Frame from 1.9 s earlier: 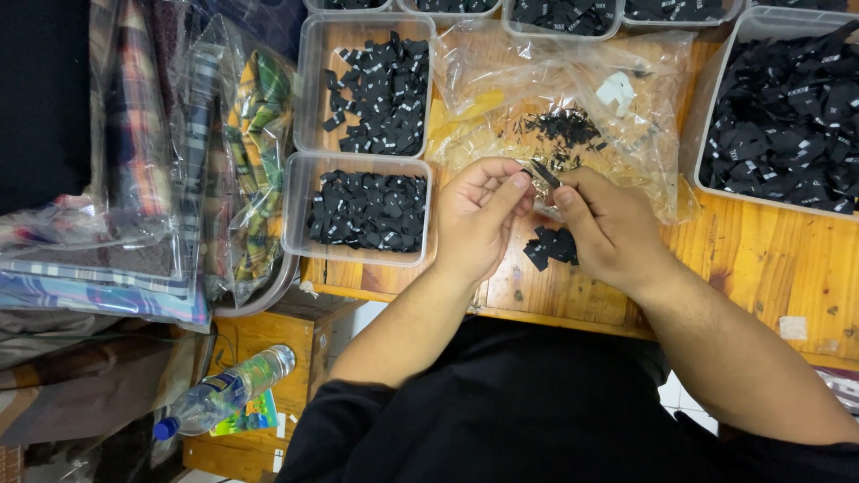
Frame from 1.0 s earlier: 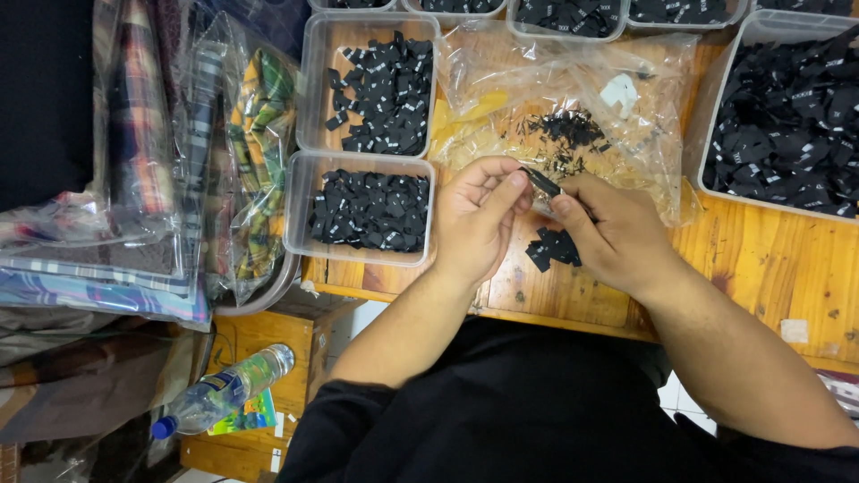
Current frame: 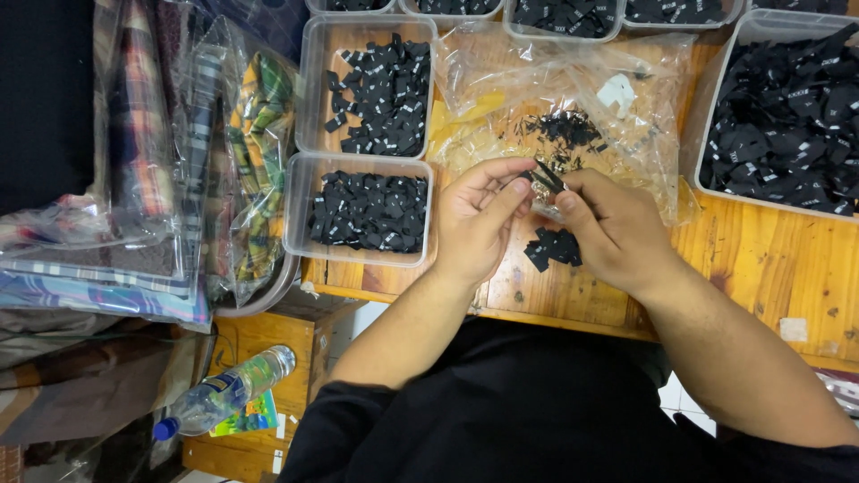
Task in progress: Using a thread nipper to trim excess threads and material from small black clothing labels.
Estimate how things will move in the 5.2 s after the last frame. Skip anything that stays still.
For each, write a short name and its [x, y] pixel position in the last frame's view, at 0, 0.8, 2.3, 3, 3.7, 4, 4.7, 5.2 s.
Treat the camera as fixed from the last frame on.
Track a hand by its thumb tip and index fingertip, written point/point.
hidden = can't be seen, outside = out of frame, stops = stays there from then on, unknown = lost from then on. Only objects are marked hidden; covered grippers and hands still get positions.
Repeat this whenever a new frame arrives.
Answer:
black and silver thread nipper: [560, 189] [582, 198] [600, 182] [616, 182] [588, 193] [562, 191] [563, 198] [561, 199]
small black clothing label: [526, 176] [522, 189] [558, 193] [567, 190] [550, 186] [531, 176] [527, 181] [526, 184]
left hand: [524, 180]/[527, 161] [542, 187]/[545, 173] [562, 204]/[561, 184] [514, 177]/[530, 172] [543, 191]/[542, 172] [528, 178]/[529, 162] [525, 180]/[527, 170] [524, 184]/[526, 173]
right hand: [567, 191]/[552, 199] [565, 205]/[559, 178] [578, 188]/[575, 184] [589, 182]/[591, 179] [566, 196]/[565, 186] [563, 189]/[551, 190] [557, 201]/[553, 210] [557, 201]/[553, 213]

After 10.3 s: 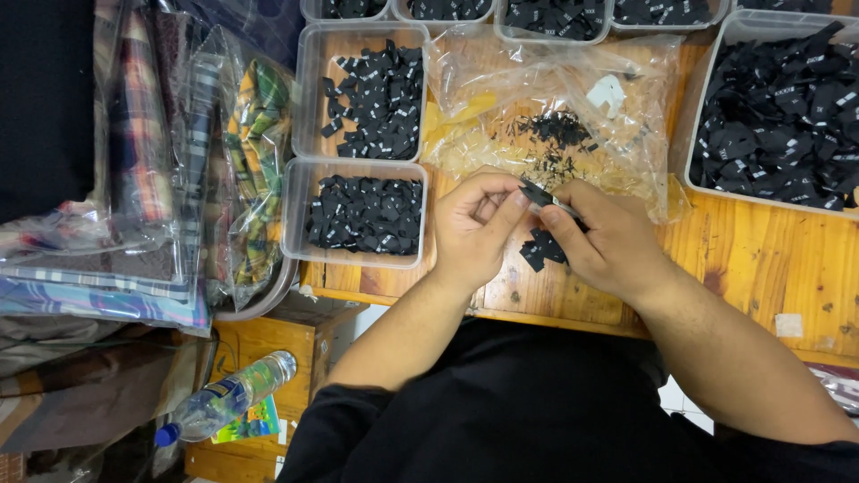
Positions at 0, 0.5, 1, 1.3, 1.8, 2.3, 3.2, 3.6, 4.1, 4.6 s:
small black clothing label: [522, 190] [522, 193] [522, 193] [522, 195] [521, 193] [525, 177] [519, 172] [514, 181] [514, 183] [524, 177]
left hand: [524, 191]/[523, 183] [532, 195]/[532, 188] [529, 197]/[529, 193] [532, 200]/[532, 195] [526, 194]/[526, 189] [524, 184]/[528, 185] [518, 182]/[517, 167] [523, 184]/[520, 165] stops
right hand: [548, 208]/[549, 215] [551, 207]/[550, 216] [550, 209]/[551, 218] [552, 211]/[551, 216] [548, 209]/[549, 216] [547, 191]/[548, 215] [563, 181]/[551, 205] [571, 183]/[554, 211] [576, 180]/[555, 222] [570, 184]/[542, 213]

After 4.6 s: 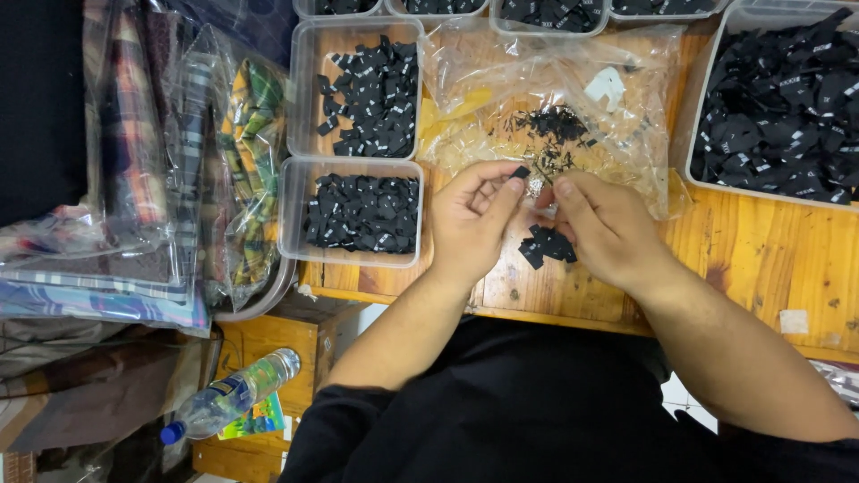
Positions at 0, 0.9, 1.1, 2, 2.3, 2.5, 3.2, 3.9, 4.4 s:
black and silver thread nipper: [556, 186] [572, 193] [569, 195] [569, 212] [557, 205] [558, 205] [556, 202] [580, 184] [575, 178]
small black clothing label: hidden hidden hidden hidden hidden [534, 249] [532, 245] [557, 173] [521, 165]
left hand: [518, 183]/[519, 167] [508, 197]/[511, 182] [452, 146]/[461, 136] [514, 151]/[520, 140] [528, 258]/[524, 229] [536, 266]/[524, 238] [522, 253]/[531, 240] [561, 184]/[563, 160] [526, 170]/[523, 146]
right hand: [566, 180]/[538, 210] [572, 203]/[571, 172] [569, 207]/[567, 176] [560, 230]/[566, 193] [545, 220]/[561, 189] [548, 223]/[560, 194] [549, 219]/[565, 187] [567, 195]/[589, 161] [585, 188]/[587, 163]

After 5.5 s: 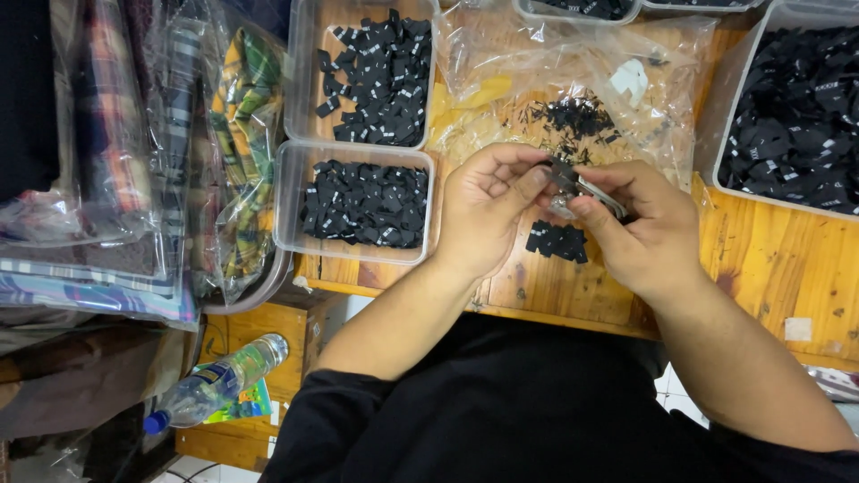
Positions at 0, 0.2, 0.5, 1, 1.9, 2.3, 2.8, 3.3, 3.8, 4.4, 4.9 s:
left hand: [543, 173]/[541, 154] [542, 171]/[543, 154] [540, 167]/[543, 150] [540, 172]/[544, 152] [538, 183]/[542, 172] [540, 186]/[543, 175] [541, 188]/[542, 174] [543, 187]/[543, 179] stops
right hand: [578, 192]/[587, 168] [572, 191]/[583, 161] [577, 187]/[589, 161] [585, 196]/[591, 164] [584, 208]/[589, 184] stops

